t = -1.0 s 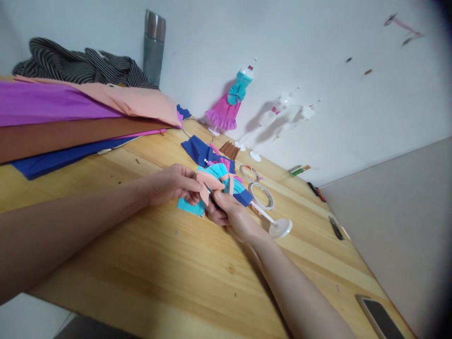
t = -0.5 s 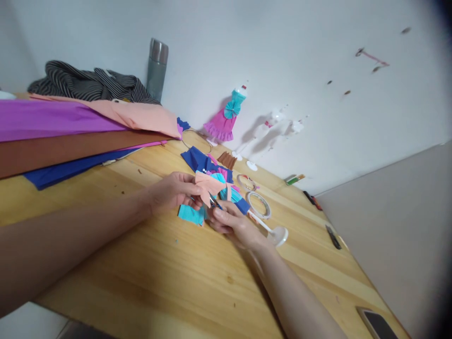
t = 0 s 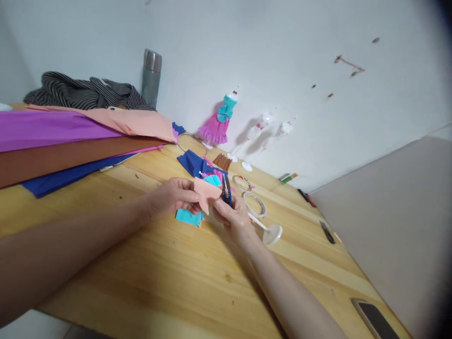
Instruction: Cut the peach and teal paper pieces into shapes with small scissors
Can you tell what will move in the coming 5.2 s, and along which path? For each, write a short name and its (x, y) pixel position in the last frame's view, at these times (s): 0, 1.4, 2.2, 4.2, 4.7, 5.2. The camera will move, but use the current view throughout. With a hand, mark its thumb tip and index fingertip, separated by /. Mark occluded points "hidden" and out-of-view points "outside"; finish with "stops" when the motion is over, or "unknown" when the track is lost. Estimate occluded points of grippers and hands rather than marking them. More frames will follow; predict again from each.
small blue-handled scissors: hidden (230, 192) (221, 198) (221, 203) (234, 203) hidden
layered peach and teal paper piece: (206, 191) (209, 202) (206, 205) (204, 205) (205, 192) (201, 183)
left hand: (206, 200)/(208, 201) (206, 208)/(207, 211) (211, 205)/(205, 204) (205, 205)/(190, 214) (209, 199)/(200, 202) (209, 190)/(211, 190)

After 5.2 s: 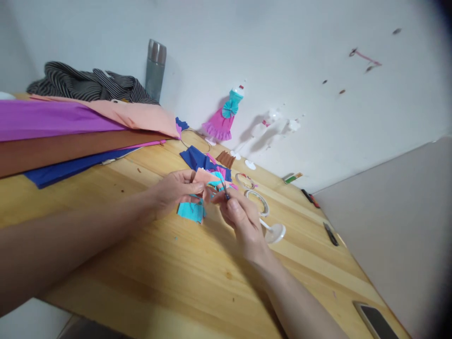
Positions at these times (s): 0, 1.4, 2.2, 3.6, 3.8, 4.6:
small blue-handled scissors: hidden (211, 196) (217, 196) (231, 194) (231, 195) (234, 196)
layered peach and teal paper piece: (204, 179) (202, 177) (202, 179) (202, 180) (210, 190) (207, 198)
left hand: (213, 186)/(213, 186) (209, 182)/(210, 185) (208, 181)/(208, 185) (207, 183)/(203, 186) (211, 195)/(209, 197) (213, 203)/(204, 211)

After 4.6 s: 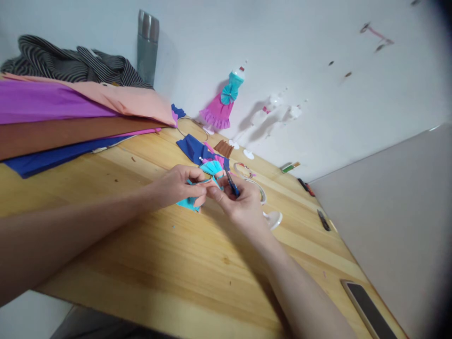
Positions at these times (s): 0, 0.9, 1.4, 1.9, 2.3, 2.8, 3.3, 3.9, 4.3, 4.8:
small blue-handled scissors: (232, 184) (227, 180) (225, 182) (221, 182) (213, 182) (210, 183) stops
layered peach and teal paper piece: (205, 186) (203, 195) (202, 196) (201, 173) (201, 170) (200, 172) (200, 174) (199, 176) stops
left hand: (211, 191)/(201, 199) (210, 198)/(205, 200) (209, 200)/(199, 199) (206, 174)/(206, 175) (204, 168)/(204, 171) unknown
right hand: (208, 187)/(218, 197) (207, 192)/(220, 199) (206, 190)/(219, 199) (222, 182)/(211, 199) (214, 184)/(206, 200) (212, 187)/(210, 201) (208, 187)/(205, 197) (203, 190)/(198, 197) (207, 187)/(208, 207) (212, 186)/(207, 206)

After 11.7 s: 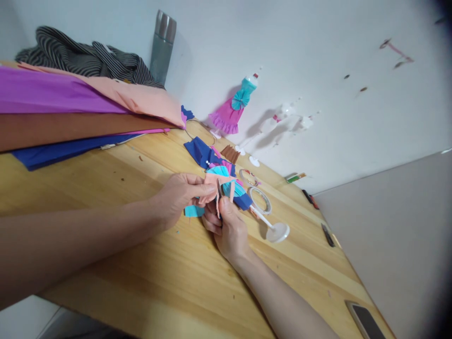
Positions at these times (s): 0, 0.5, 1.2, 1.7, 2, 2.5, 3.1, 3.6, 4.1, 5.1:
left hand: (220, 188)/(207, 200) (220, 188)/(203, 199) (216, 189)/(199, 196) (222, 185)/(204, 197) (222, 181)/(216, 188) (220, 185)/(205, 194) stops

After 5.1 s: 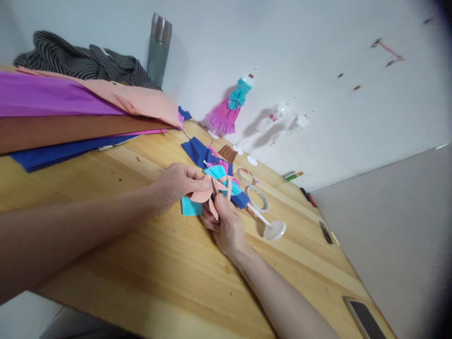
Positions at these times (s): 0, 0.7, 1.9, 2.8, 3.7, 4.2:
left hand: (217, 185)/(201, 194) (215, 188)/(200, 193) (211, 190)/(201, 197) (210, 192)/(203, 196) (208, 195)/(198, 199) (211, 195)/(202, 201)

